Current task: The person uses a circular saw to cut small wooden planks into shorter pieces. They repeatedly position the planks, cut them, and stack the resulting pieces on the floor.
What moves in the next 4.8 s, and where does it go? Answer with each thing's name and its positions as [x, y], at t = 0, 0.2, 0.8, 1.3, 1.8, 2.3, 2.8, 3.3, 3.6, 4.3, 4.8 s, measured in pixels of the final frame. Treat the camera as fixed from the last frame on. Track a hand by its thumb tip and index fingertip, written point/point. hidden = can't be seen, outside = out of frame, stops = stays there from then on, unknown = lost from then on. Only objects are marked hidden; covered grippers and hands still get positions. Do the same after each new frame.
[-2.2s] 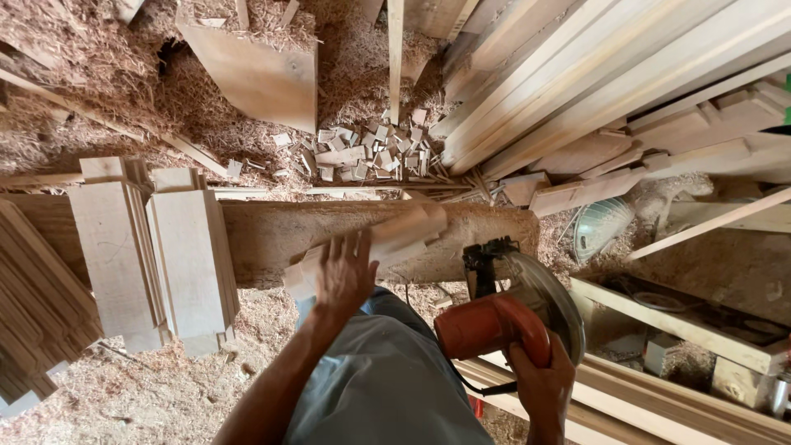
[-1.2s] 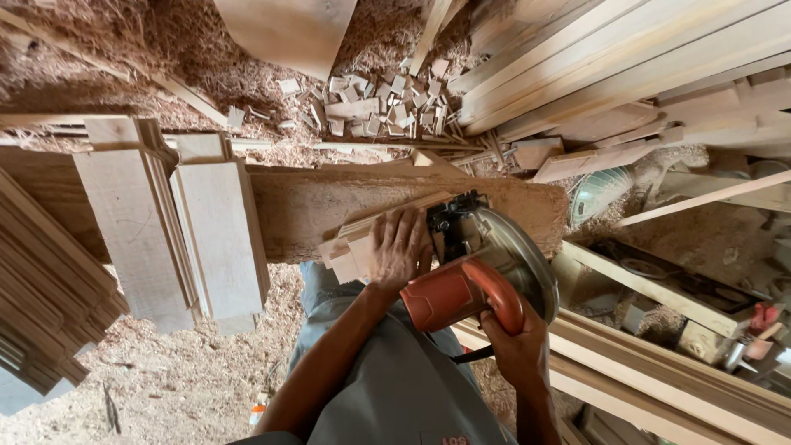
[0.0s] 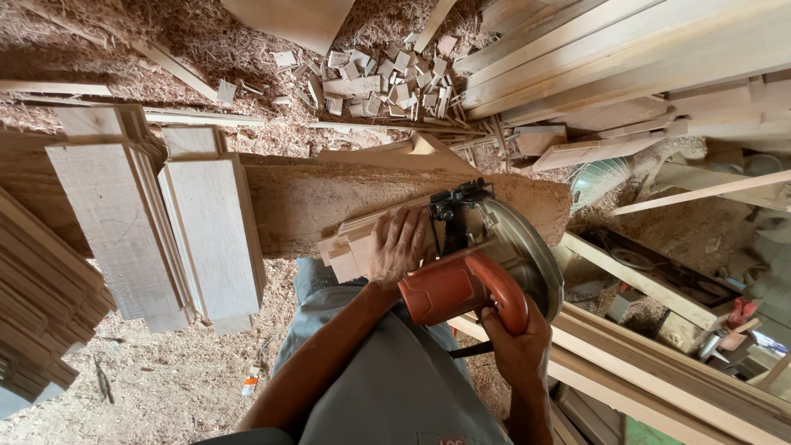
red circular saw: [482, 265] [483, 262] [482, 229] [534, 306] [560, 297] [574, 288] [565, 297] [541, 300] [498, 286] [471, 257] [473, 254]
short pale notched plank: [398, 237] [396, 239] [386, 237] [412, 231] [401, 222] [391, 197] [403, 224] [394, 219] [398, 226] [391, 229] [391, 230]
left hand: [429, 243]/[423, 210] [430, 242]/[424, 209] [429, 251]/[421, 210] [431, 245]/[419, 206] [414, 222]/[406, 201] [395, 215]/[391, 204] [410, 250]/[396, 201] [395, 248]/[388, 194] [416, 236]/[401, 199] [420, 239]/[413, 200] [420, 240]/[414, 201]
right hand: [487, 310]/[497, 283] [486, 308]/[498, 282] [480, 269]/[491, 241] [537, 334]/[548, 315] [534, 336]/[546, 302] [528, 331]/[525, 302] [535, 334]/[545, 301] [533, 332]/[548, 307] [498, 318]/[507, 290] [476, 307]/[484, 271] [477, 302]/[489, 272]

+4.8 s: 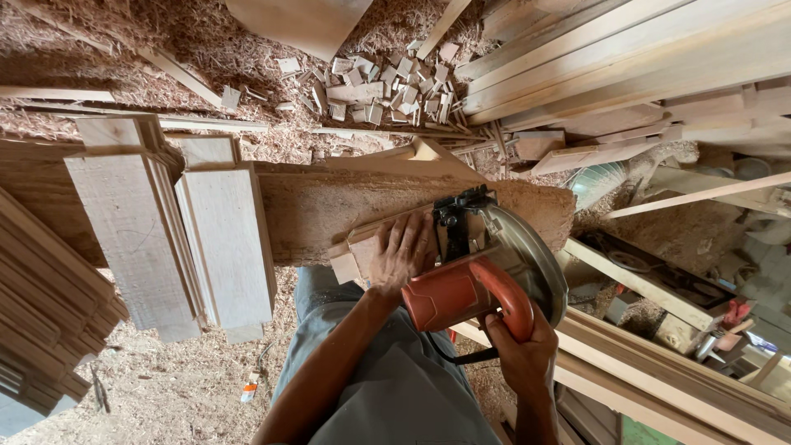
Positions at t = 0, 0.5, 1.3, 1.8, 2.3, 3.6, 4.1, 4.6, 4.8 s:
red circular saw: [487, 268] [487, 262] [480, 244] [493, 238] [556, 313] [485, 271] [481, 263] [478, 253] [477, 247]
short pale notched plank: [403, 242] [403, 242] [401, 237] [398, 244] [429, 247] [402, 247] [394, 247] [393, 244] [391, 240]
right hand: [491, 316]/[503, 287] [491, 312]/[503, 282] [486, 294]/[498, 261] [498, 285]/[514, 259] [557, 344]/[564, 330] [488, 319]/[495, 285] [485, 312]/[496, 281] [487, 306]/[498, 272] [485, 300]/[495, 265]

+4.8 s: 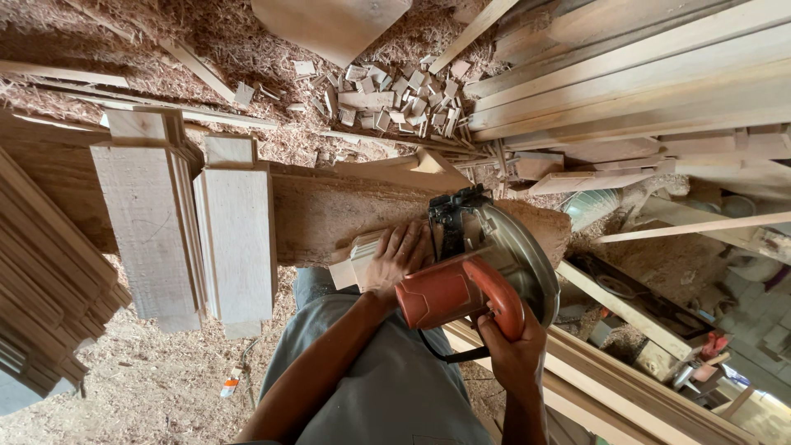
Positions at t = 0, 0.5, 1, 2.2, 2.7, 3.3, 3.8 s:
red circular saw: [480, 266] [477, 255] [473, 237] [597, 304] [579, 285] [599, 295] [592, 293]
short pale notched plank: [398, 253] [396, 250] [385, 255] [474, 329] [474, 329] [474, 329] [405, 310]
left hand: [427, 255]/[425, 226] [421, 260]/[425, 224] [423, 262]/[420, 225] [601, 297]/[623, 281] [595, 267]/[607, 235] [448, 193]/[394, 167] [367, 250]/[295, 225]
right hand: [484, 319]/[496, 285] [483, 307]/[494, 276] [476, 286]/[486, 256] [591, 340]/[604, 312] [594, 310]/[608, 291] [597, 299]/[616, 285] [594, 296]/[613, 283]

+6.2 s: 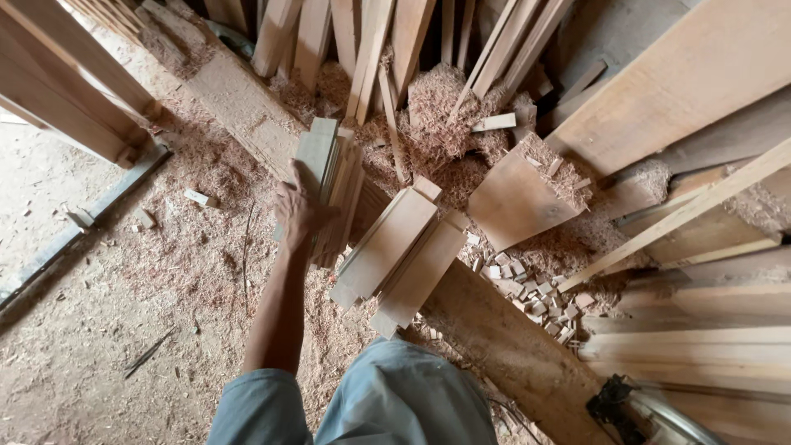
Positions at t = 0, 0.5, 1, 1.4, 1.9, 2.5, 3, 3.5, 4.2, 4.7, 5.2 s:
red circular saw: hidden outside outside outside outside outside outside outside outside [618, 434] [605, 438]
bunch of greenish notched planks: [314, 173] [393, 184] [542, 362] [539, 364] [523, 330] stops
bunch of pale notched planks: [339, 192] [339, 192] [339, 192] [339, 192] [339, 192] [424, 216] [560, 372] [555, 366] [546, 358] [530, 359] [529, 360]
left hand: [332, 216]/[289, 162] [388, 249]/[365, 176] [535, 386]/[575, 352] [526, 382]/[557, 331] [359, 186]/[323, 159] [397, 271]/[389, 195] [531, 389]/[576, 343] [526, 371]/[574, 334] [561, 370]/[569, 340] [554, 387]/[570, 356] [557, 387]/[572, 357]

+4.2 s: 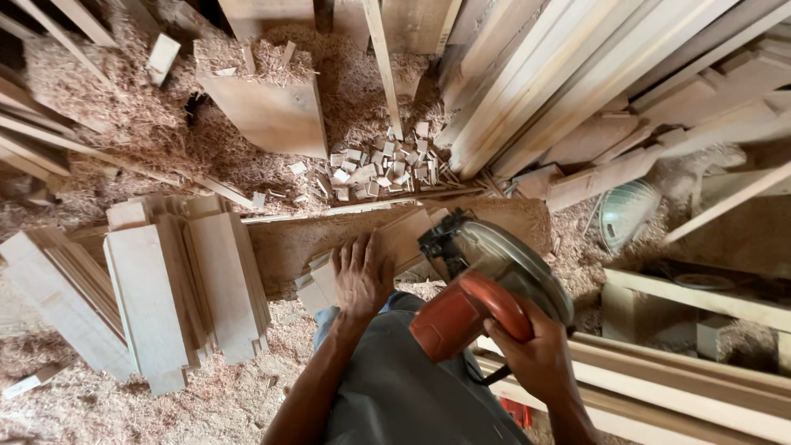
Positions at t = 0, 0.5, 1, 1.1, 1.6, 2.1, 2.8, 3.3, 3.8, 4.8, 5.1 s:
red circular saw: [488, 284] [444, 274] [446, 278] [449, 279] [446, 275] [445, 265] [411, 219] [520, 299] [511, 295] [456, 281] [452, 278]
bunch of pale notched planks: [373, 260] [377, 272] [377, 276] [377, 275] [379, 276] [381, 276] [370, 282] [388, 266] [374, 255] [384, 276] [384, 277]
left hand: [390, 257]/[373, 229] [402, 269]/[387, 237] [400, 269]/[387, 239] [400, 268]/[387, 238] [402, 269]/[390, 240] [405, 271]/[394, 243] [411, 288]/[399, 252] [395, 279]/[391, 234] [378, 279]/[363, 222] [414, 274]/[399, 239] [415, 273]/[400, 243]
right hand: [489, 323]/[493, 296] [446, 312]/[451, 283] [454, 324]/[461, 293] [454, 323]/[462, 298] [451, 320]/[460, 302] [450, 313]/[460, 287] [422, 266]/[429, 231] [527, 332]/[537, 318] [521, 331]/[533, 311] [464, 325]/[474, 305] [459, 322]/[472, 298]

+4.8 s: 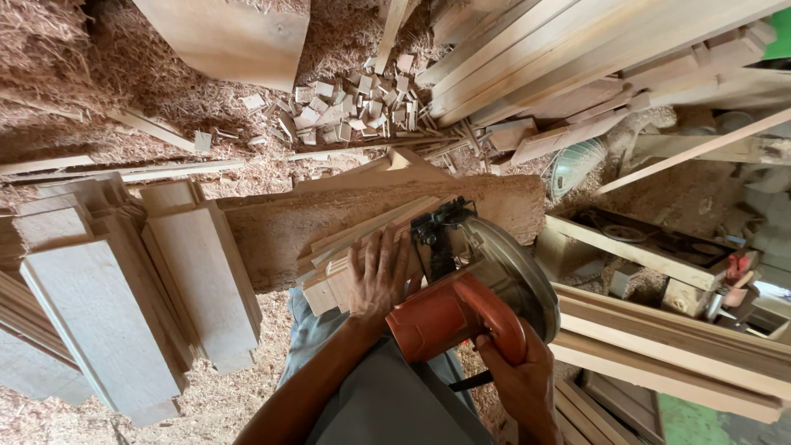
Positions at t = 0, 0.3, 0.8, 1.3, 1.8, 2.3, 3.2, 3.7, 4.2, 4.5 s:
red circular saw: [472, 287] [469, 285] [465, 280] [460, 266] [453, 237] [556, 306] [504, 298] [476, 290] [472, 278] [473, 275]
bunch of pale notched planks: [374, 263] [373, 263] [372, 267] [370, 265] [357, 266] [386, 221] [380, 255] [373, 264] stops
left hand: [417, 269]/[404, 233] [417, 267]/[403, 235] [400, 257]/[404, 239] [402, 268]/[401, 238] [419, 279]/[404, 235] [407, 248]/[361, 205] [399, 274]/[377, 227] [413, 270]/[398, 231] stops
right hand: [483, 338]/[490, 314] [480, 337]/[491, 309] [478, 331]/[488, 304] [473, 319]/[485, 288] [468, 294]/[482, 260] [563, 342]/[575, 324] [515, 339]/[522, 314] [484, 343]/[482, 299] [484, 334]/[494, 299] [486, 334]/[497, 299]

